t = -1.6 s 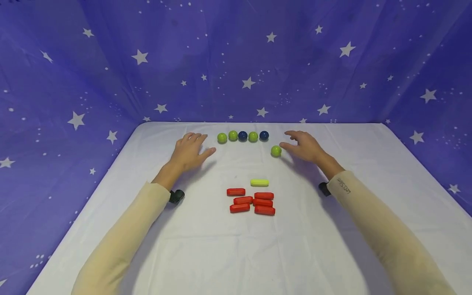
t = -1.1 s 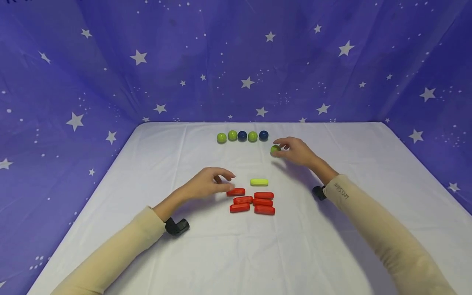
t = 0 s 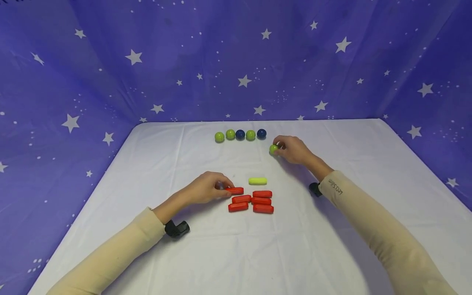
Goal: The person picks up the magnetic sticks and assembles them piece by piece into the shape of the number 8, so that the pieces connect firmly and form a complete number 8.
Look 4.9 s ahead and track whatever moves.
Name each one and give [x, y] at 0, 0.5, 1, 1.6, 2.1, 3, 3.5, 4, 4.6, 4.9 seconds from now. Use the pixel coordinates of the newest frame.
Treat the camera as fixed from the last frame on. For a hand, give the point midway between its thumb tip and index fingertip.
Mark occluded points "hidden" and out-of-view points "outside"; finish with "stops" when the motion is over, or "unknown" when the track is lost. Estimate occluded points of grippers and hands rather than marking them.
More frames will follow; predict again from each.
green magnetic ball: [274, 150] [270, 152] [259, 164] stops
red magnetic stick: [235, 191] [234, 191] [234, 190] [231, 180] [241, 165] [247, 165] stops
left hand: [231, 194] [230, 193] [230, 193] [228, 182] [237, 166] [242, 164] [223, 139] [217, 133] [221, 137] [220, 138]
right hand: [273, 149] [269, 152] [258, 165] stops

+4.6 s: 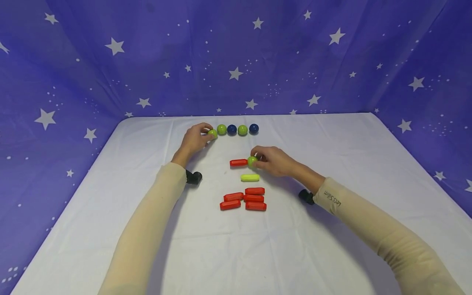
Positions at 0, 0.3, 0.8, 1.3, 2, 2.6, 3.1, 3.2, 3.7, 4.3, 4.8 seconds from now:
green magnetic ball: [212, 134] [213, 137] [217, 158] [225, 165] stops
red magnetic stick: [233, 197] [233, 197] [233, 197] [233, 197] [233, 197] [233, 197] [234, 196] [234, 196] [232, 196] [226, 191] [224, 187]
red magnetic stick: [254, 198] [254, 198] [254, 198] [254, 198] [254, 198] [254, 198] [254, 198] [254, 198] [252, 198] [242, 195] [239, 192]
left hand: [212, 132] [211, 133] [217, 158] [225, 166] [225, 164] [224, 170] [231, 197] [231, 197] [230, 197] [224, 194] [222, 189]

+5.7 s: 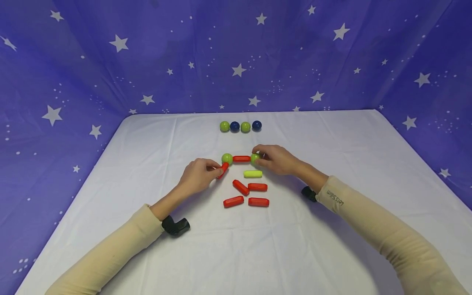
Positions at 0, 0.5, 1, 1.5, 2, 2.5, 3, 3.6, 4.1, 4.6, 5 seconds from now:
green magnetic ball: [224, 126] [224, 126] [224, 126] [224, 126] [224, 126] [224, 126] [226, 126] [224, 127] [221, 128] [215, 146] [219, 173]
left hand: [220, 170] [222, 170] [225, 171] [226, 170] [221, 159] [215, 123] [225, 122] [224, 125] [220, 126] [214, 145] [218, 174]

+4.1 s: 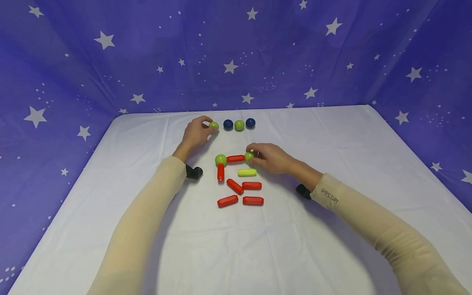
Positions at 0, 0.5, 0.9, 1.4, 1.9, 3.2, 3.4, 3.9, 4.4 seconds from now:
green magnetic ball: [214, 126] [207, 145] [211, 173] [218, 191] [220, 187] stops
left hand: [213, 125] [206, 144] [211, 174] [218, 192] [219, 189] stops
right hand: [246, 158] [246, 158] [246, 158] [246, 158] [246, 158] [246, 155] [241, 174] [231, 189] [234, 188]

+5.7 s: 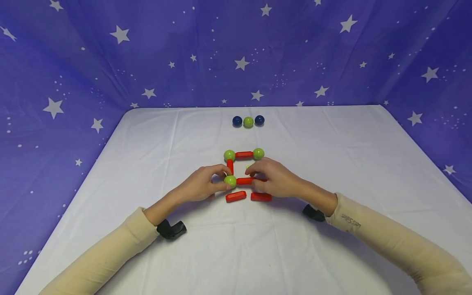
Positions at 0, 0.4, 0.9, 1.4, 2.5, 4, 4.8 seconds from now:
dark blue magnetic ball: [260, 120] [260, 120] [260, 120] [260, 120] [260, 126] [263, 181] [263, 181]
red magnetic stick: [263, 182] [263, 182] [263, 182] [263, 182] [263, 182] [268, 192] [268, 193]
right hand: [249, 179] [260, 169] [265, 147] [261, 118] [261, 127] [261, 183] [261, 182]

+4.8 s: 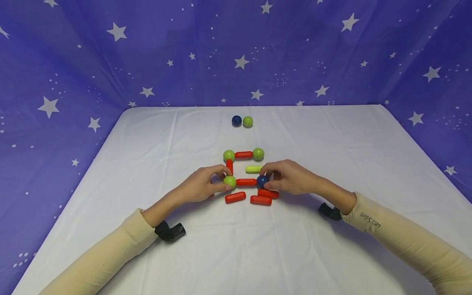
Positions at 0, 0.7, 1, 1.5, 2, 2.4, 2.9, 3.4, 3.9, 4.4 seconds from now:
yellow-green magnetic stick: [255, 170] [255, 170] [255, 170] [255, 170] [254, 171] [261, 167] [265, 166] [266, 166] [266, 165] [263, 168]
right hand: [261, 183] [260, 145] [259, 152] [253, 170] [252, 172] [259, 166] [262, 165] [264, 163] [262, 166] [260, 168]

